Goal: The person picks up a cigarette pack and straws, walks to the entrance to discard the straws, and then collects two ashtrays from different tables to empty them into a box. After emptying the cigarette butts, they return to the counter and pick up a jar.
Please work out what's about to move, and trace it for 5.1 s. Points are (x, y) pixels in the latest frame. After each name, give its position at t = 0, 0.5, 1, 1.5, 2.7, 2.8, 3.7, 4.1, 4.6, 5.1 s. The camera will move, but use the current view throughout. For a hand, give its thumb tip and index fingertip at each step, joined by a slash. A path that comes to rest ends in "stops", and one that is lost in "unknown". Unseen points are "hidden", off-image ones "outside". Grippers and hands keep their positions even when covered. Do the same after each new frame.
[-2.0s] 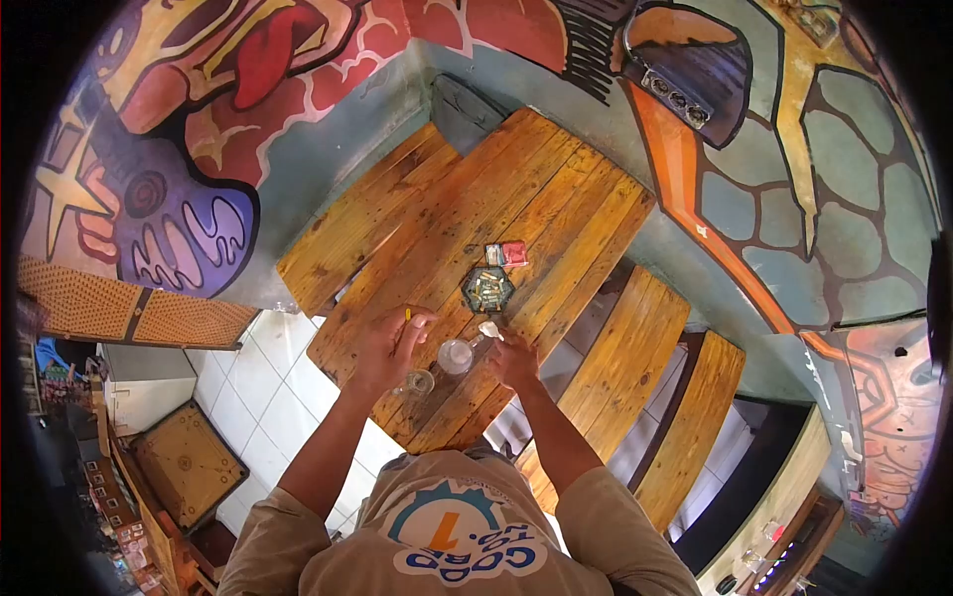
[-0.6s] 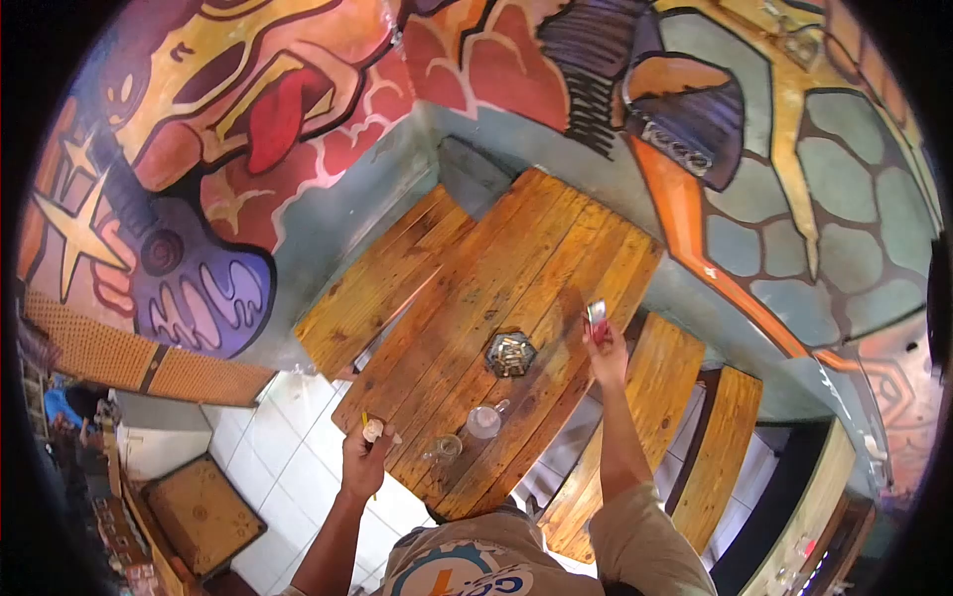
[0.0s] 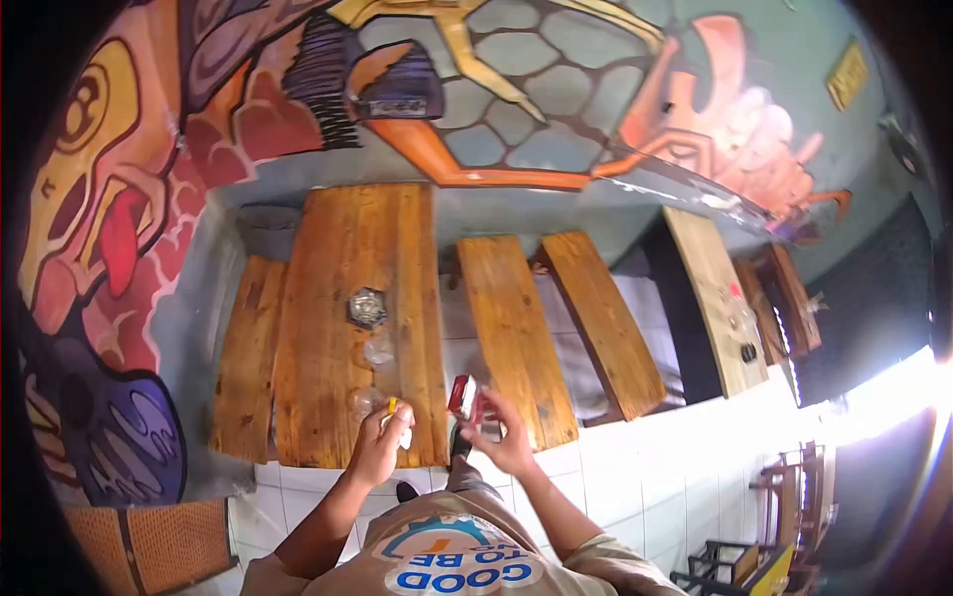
red cigarette pack: (463, 396) (600, 514) (704, 549) (737, 474) (762, 382) (759, 368) (769, 331) (797, 376) (815, 432) (828, 421)
yellow straw: (392, 405) (540, 505) (687, 534) (727, 452) (743, 388) (739, 375) (752, 341) (786, 380) (806, 433) (821, 419)
crumpled white tissue: (402, 422) (556, 497) (664, 478) (730, 457) (747, 373) (743, 359) (753, 327) (791, 367) (814, 422) (827, 414)
green straw: hidden hidden (744, 308) (744, 308) (744, 308) (744, 308) (776, 310) (807, 428) (815, 485) (825, 471)
left hand: (402, 411)/(408, 431) (572, 494)/(569, 494) (691, 565)/(684, 544) (733, 468)/(728, 460) (751, 376)/(746, 383) (747, 362)/(742, 369) (756, 331)/(753, 334) (793, 371)/(789, 373) (815, 425)/(811, 428) (828, 416)/(825, 419)
right hand: (462, 435)/(480, 392) (570, 533)/(596, 497) (666, 566)/(683, 545) (715, 498)/(721, 482) (754, 365)/(754, 360) (756, 342)/(755, 339) (783, 311)/(781, 309) (814, 426)/(811, 423) (820, 481)/(818, 477) (830, 469)/(828, 465)

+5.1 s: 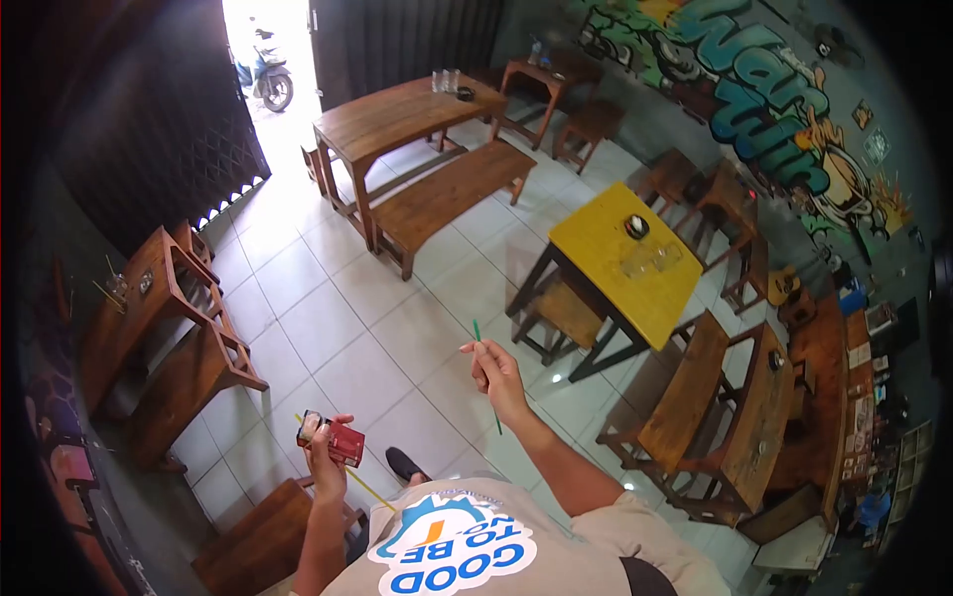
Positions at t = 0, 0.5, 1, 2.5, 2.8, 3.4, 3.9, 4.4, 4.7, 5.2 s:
red cigarette pack: (340, 441) (267, 318) (204, 288) (102, 278) (107, 290) (109, 297) (90, 282) (100, 232) (114, 194) (179, 121)
yellow straw: (350, 471) (272, 345) (213, 303) (117, 276) (120, 298) (101, 292) (87, 288) (96, 235) (113, 201) (174, 122)
crumpled white tissue: (313, 426) (249, 303) (189, 287) hidden hidden hidden hidden hidden hidden hidden
green straw: (487, 375) (402, 265) (272, 188) (136, 212) (125, 245) (118, 278) (99, 252) (107, 226) (139, 180) (211, 103)
yellow straw: (104, 295) (104, 295) (104, 295) (104, 295) (104, 295) (105, 301) (92, 272) (114, 222) (130, 193) (203, 107)
yellow straw: (110, 270) (110, 270) (110, 270) (110, 270) (110, 270) (111, 281) (95, 254) (104, 221) (133, 176) (204, 96)
left hand: (319, 424)/(325, 416) (260, 301)/(268, 302) (197, 279)/(201, 280) (105, 269)/(105, 273) (106, 280)/(98, 296) (111, 284)/(109, 304) (94, 274)/(92, 280) (106, 224)/(103, 226) (121, 186)/(118, 187) (183, 119)/(183, 119)
right hand: (475, 344)/(458, 352) (397, 236)/(385, 248) (260, 179)/(257, 191) (125, 220)/(128, 223) (122, 251)/(128, 251) (117, 280)/(117, 285) (96, 253)/(101, 255) (106, 227)/(108, 227) (135, 182)/(140, 183) (201, 108)/(209, 105)

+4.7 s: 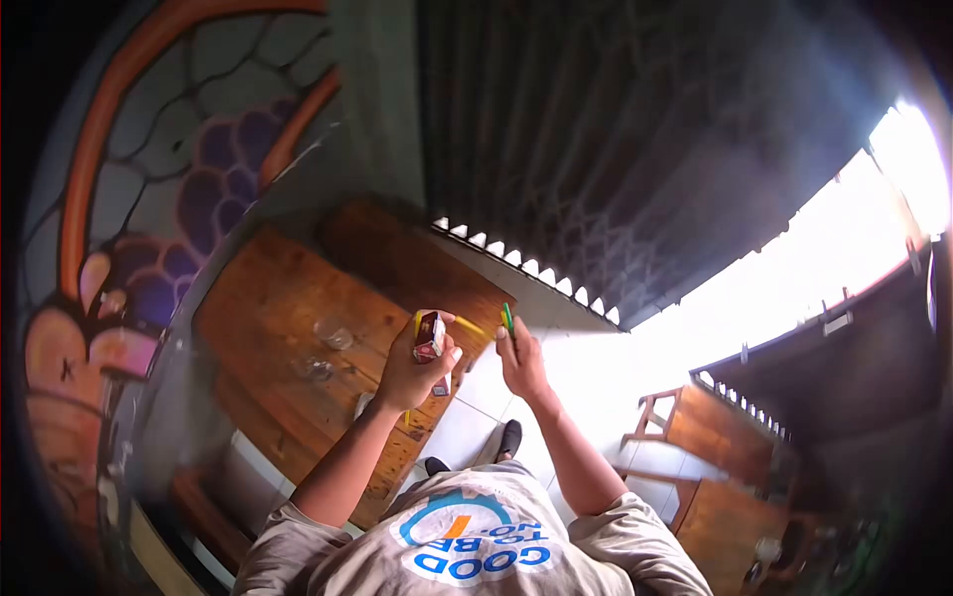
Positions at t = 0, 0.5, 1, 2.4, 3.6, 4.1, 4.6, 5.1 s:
red cigarette pack: (430, 340) (667, 352) (724, 320) (844, 262) (845, 270) (842, 279) (830, 274) (828, 268)
yellow straw: (412, 365) (661, 337) (726, 305) (840, 265) (845, 263) (842, 274) (830, 269) (826, 266)
green straw: (509, 326) (715, 383) (759, 382) hidden hidden hidden (858, 331) (843, 314)
yellow straw: (471, 326) (705, 360) (758, 370) (855, 273) (862, 303) (874, 326) (858, 332) (842, 315)
yellow straw: (505, 323) (723, 367) (766, 371) (858, 274) (863, 302) (875, 325) (858, 330) (843, 314)
dark metal folding gate: (834, 372) (834, 372) (834, 372) (850, 360) (866, 371) (871, 380) stops
left hand: (457, 352)/(452, 326) (673, 368)/(673, 355) (729, 335)/(726, 327) (850, 268)/(847, 266) (850, 280)/(847, 276) (846, 288)/(843, 286) (835, 283)/(830, 281) (831, 274)/(828, 274)
right hand: (498, 328)/(505, 337) (702, 364)/(708, 378) (754, 366)/(749, 376) (855, 271)/(856, 274) (861, 305)/(864, 308) (873, 327)/(874, 331) (858, 330)/(852, 333) (843, 314)/(838, 318)

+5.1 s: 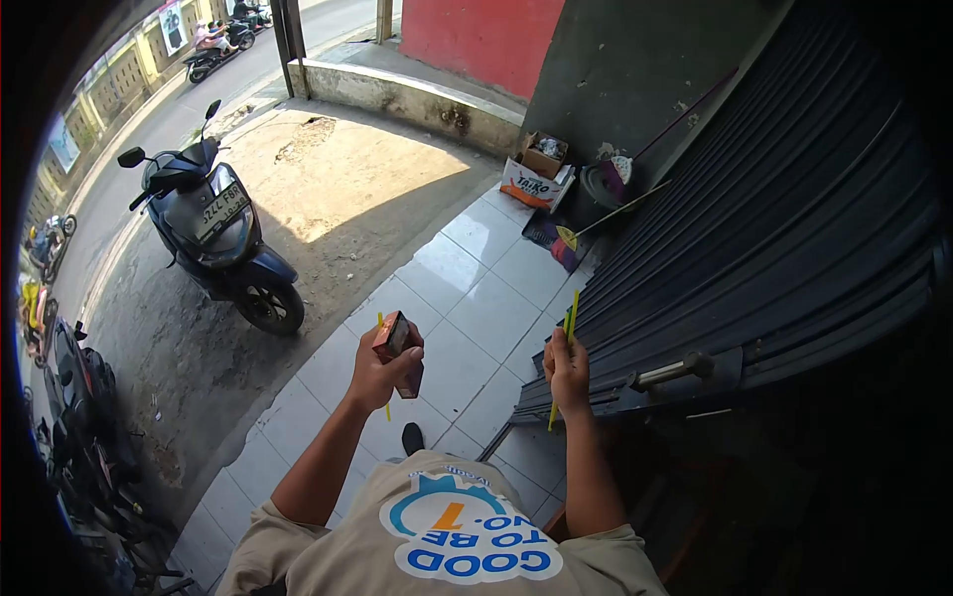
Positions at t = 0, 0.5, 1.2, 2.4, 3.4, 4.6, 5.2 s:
red cigarette pack: (396, 346) (448, 208) (466, 105) hidden hidden hidden hidden
yellow straw: (384, 365) (435, 224) (459, 112) (529, 147) hidden hidden hidden
green straw: (566, 350) (556, 268) (546, 150) (573, 157) (537, 173) hidden hidden
yellow straw: (566, 355) (556, 268) (546, 149) (573, 157) (537, 173) hidden hidden
yellow straw: (566, 358) (556, 271) (546, 150) (573, 157) (537, 173) hidden hidden
left hand: (421, 352)/(414, 345) (461, 208)/(458, 208) (473, 104)/(471, 105) (545, 160)/(546, 159) (457, 157)/(460, 154) (543, 278)/(551, 301) (549, 518)/(551, 531)
right hand: (560, 328)/(557, 358) (550, 252)/(545, 276) (540, 142)/(537, 156) (582, 164)/(575, 162) (545, 177)/(539, 186) (523, 361)/(530, 384) outside

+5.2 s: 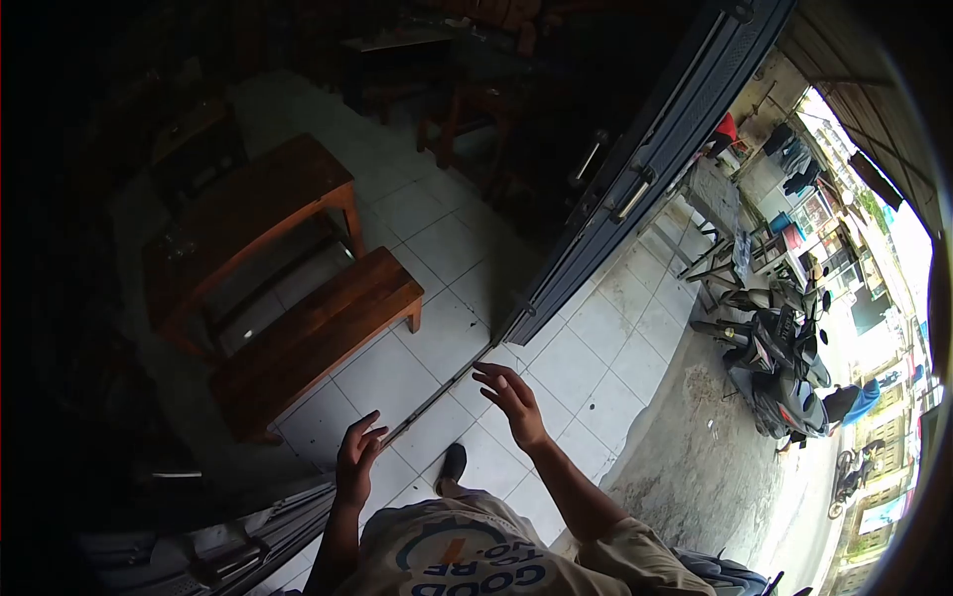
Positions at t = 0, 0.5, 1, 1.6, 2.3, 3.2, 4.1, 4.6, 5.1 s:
left hand: (377, 441)/(373, 416) (348, 247)/(342, 239) (427, 96)/(415, 97) (412, 90)/(403, 92) (377, 52)/(371, 51) (322, 41)/(318, 41) (315, 35)/(311, 36) (322, 29)/(320, 30) (318, 29)/(316, 30)
right hand: (500, 377)/(480, 366) (468, 204)/(451, 204) (489, 101)/(473, 106) (490, 69)/(478, 73) (475, 93)/(471, 101) (355, 46)/(352, 48) (347, 36)/(348, 37) (362, 47)/(375, 51) (362, 56)/(380, 52)

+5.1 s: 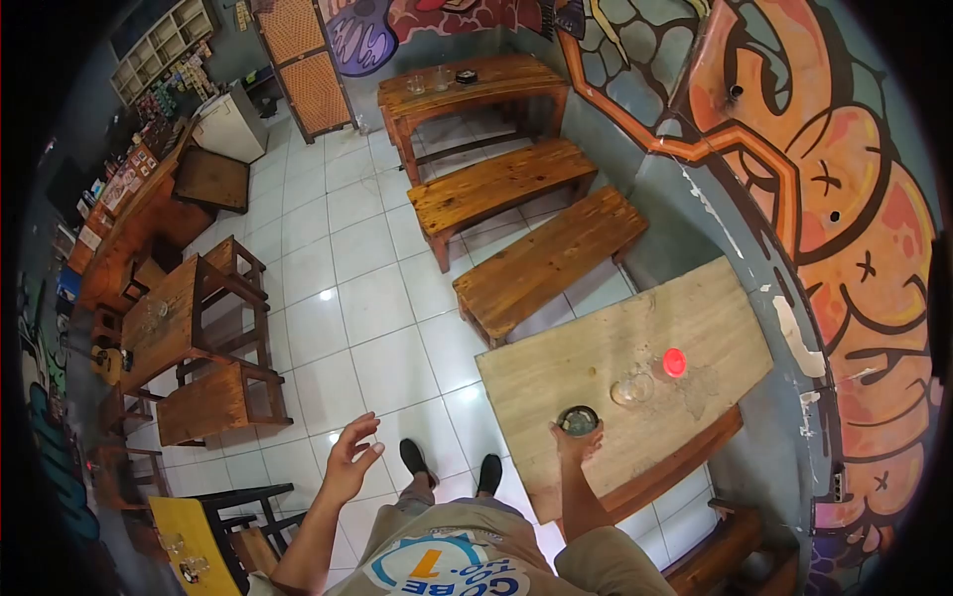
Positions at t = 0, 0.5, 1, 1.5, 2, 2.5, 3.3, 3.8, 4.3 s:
round black ashtray: (578, 423) (496, 387) (419, 257) (403, 156) (387, 120) (383, 97) (469, 73) (444, 62) (467, 57)
left hand: (380, 449)/(375, 424) (311, 363)/(312, 342) (336, 274)/(341, 257) (334, 208)/(335, 197) (334, 161)/(338, 152) (351, 130)/(357, 122) (417, 99)/(418, 93) (404, 100)/(404, 95) (426, 96)/(423, 93)
right hand: (550, 428)/(600, 423) (487, 401)/(529, 380) (419, 291)/(458, 256) (404, 194)/(429, 158) (385, 154)/(413, 125) (384, 133)/(409, 103) (466, 104)/(486, 83) (445, 91)/(461, 69) (468, 83)/(479, 63)

